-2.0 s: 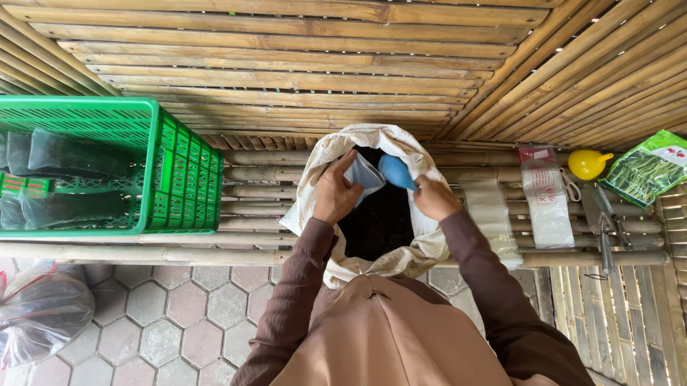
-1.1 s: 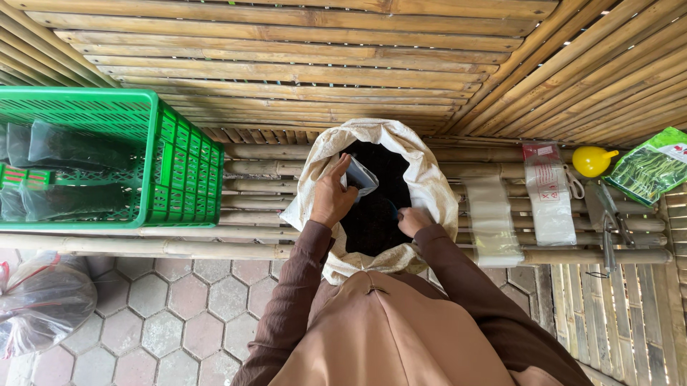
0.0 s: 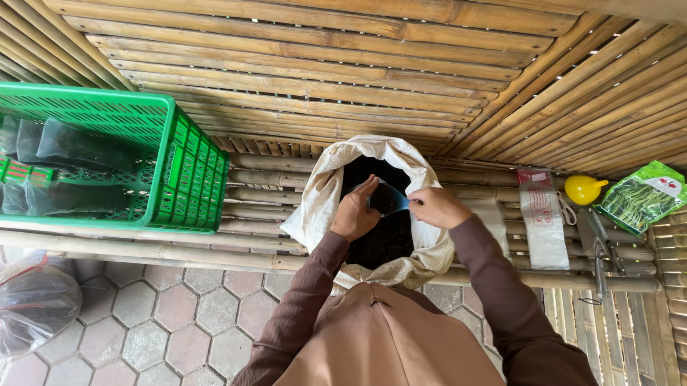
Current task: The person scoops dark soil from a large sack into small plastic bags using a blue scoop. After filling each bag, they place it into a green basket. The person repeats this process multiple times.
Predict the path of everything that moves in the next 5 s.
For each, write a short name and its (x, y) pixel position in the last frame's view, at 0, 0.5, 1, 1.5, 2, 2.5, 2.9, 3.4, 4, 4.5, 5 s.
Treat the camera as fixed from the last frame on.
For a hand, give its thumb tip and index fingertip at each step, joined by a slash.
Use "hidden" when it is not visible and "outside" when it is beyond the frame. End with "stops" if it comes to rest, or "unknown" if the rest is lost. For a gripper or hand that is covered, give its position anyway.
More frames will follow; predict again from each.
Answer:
blue plastic scoop: (394, 199) (367, 194) (403, 181) (410, 194) (388, 221) (388, 222) (394, 205) (400, 196) (374, 200) (374, 196) (393, 196)
small clear plastic bag: (376, 197) (367, 187) (366, 186) (366, 192) (360, 194) (361, 197) (364, 197) (368, 195) (367, 195) stops
left hand: (373, 210)/(376, 175) (364, 202)/(364, 169) (355, 196)/(353, 164) (356, 200)/(355, 168) (349, 204)/(355, 187) (351, 203)/(350, 180) (353, 203)/(351, 175) (362, 209)/(360, 172) (366, 212)/(365, 176) (365, 203)/(359, 173) (359, 200)/(355, 168)
right hand: (409, 205)/(410, 208) (386, 202)/(388, 206) (419, 202)/(421, 196) (410, 211)/(419, 202) (393, 232)/(393, 231) (389, 224)/(384, 223) (402, 217)/(398, 212) (424, 209)/(415, 200) (387, 218)/(387, 215) (402, 220)/(394, 202) (408, 212)/(406, 208)

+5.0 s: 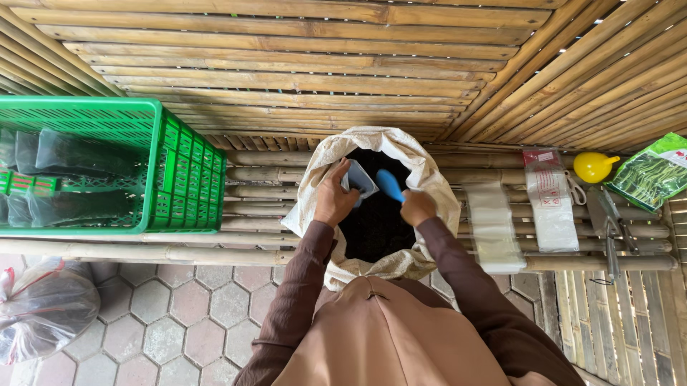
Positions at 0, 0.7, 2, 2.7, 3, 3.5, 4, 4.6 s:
blue plastic scoop: (390, 186) (389, 216) (376, 177) (387, 196) (384, 202) (389, 205) (410, 176) (371, 186)
right hand: (406, 201)/(404, 196) (398, 222)/(393, 223) (398, 206)/(397, 184) (396, 210)/(397, 205) (393, 214)/(388, 206) (400, 214)/(395, 208) (435, 196)/(428, 185) (389, 199)/(386, 190)

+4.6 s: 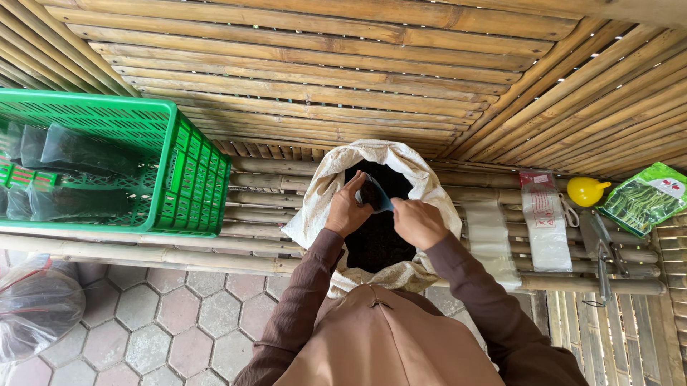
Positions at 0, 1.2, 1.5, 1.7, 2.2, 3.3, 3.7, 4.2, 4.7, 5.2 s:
blue plastic scoop: (380, 198) (405, 192) (410, 197) (409, 205) (409, 195) (391, 230) (392, 224) (412, 188) (379, 197) (366, 192)
right hand: (397, 212)/(394, 203) (404, 218)/(412, 202) (402, 226)/(406, 211) (400, 232)/(410, 214) (409, 211)/(409, 209) (402, 236)/(396, 231) (408, 232)/(400, 225) (435, 209)/(428, 194) (401, 206)/(395, 197) (382, 201)/(386, 208)

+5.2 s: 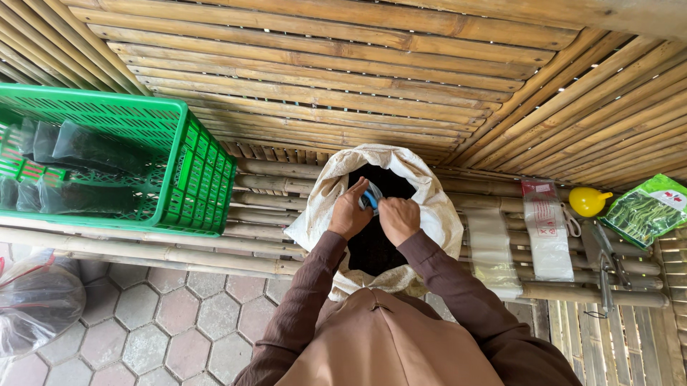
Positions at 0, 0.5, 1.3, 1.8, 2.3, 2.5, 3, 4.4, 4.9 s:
blue plastic scoop: (370, 197) (413, 180) (390, 232) (394, 228) (403, 200) (392, 201) (373, 200) (390, 238) (411, 213)
left hand: (367, 209)/(366, 179) (365, 205)/(360, 176) (359, 207)/(354, 175) (360, 205)/(353, 175) (369, 211)/(365, 178) (370, 214)/(369, 181) (368, 212)/(364, 179) (360, 210)/(352, 178) (360, 209)/(353, 179)
right hand: (386, 207)/(390, 213) (440, 205)/(437, 195) (402, 239)/(393, 229) (419, 239)/(411, 232) (439, 214)/(426, 203) (419, 210)/(410, 200) (395, 206)/(394, 212) (407, 247)/(399, 238) (440, 229)/(430, 218)

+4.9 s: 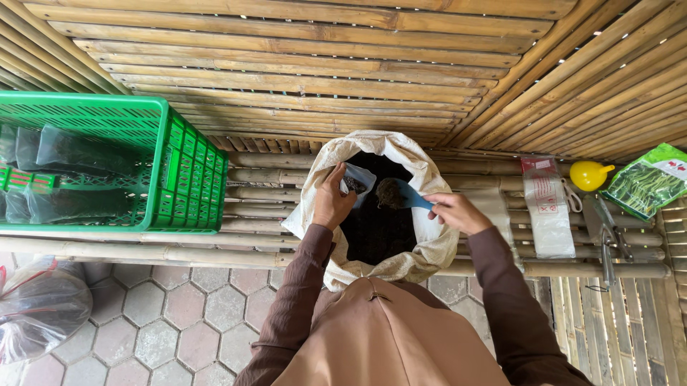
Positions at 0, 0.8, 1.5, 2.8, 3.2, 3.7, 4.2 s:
blue plastic scoop: (405, 195) (370, 183) (365, 181) (385, 222) (396, 207) (402, 187) (369, 187)
left hand: (352, 194)/(343, 163) (361, 196)/(354, 162) (360, 193)/(349, 160) (353, 195)/(342, 162) (353, 195)/(344, 163) (365, 200)/(358, 165) (363, 200)/(358, 165)
right hand: (434, 210)/(424, 199) (391, 194)/(387, 191) (392, 191)/(390, 186) (402, 226)/(394, 221) (424, 219)/(416, 212) (434, 198)/(422, 187) (389, 197)/(385, 194)

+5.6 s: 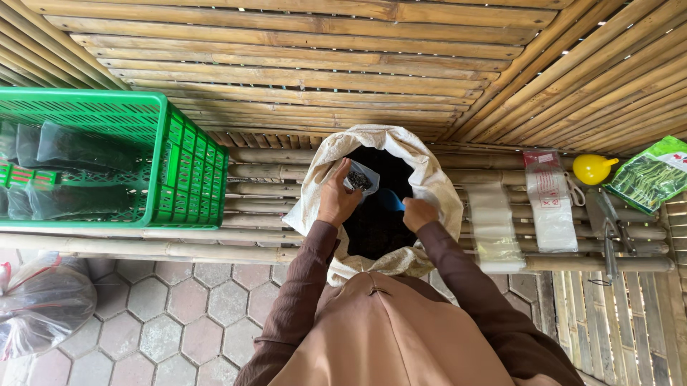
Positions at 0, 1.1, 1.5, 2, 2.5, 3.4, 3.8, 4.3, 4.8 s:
blue plastic scoop: (391, 202) (398, 200) (394, 180) (365, 179) (367, 177) (382, 216) (387, 212) (405, 177) (367, 178)
right hand: (412, 209)/(405, 203) (427, 214)/(420, 207) (424, 192)/(416, 183) (390, 191)/(387, 188) (397, 190)/(391, 183) (395, 225)/(387, 216) (413, 220)/(405, 214) (440, 195)/(430, 183) (396, 197)/(389, 181)

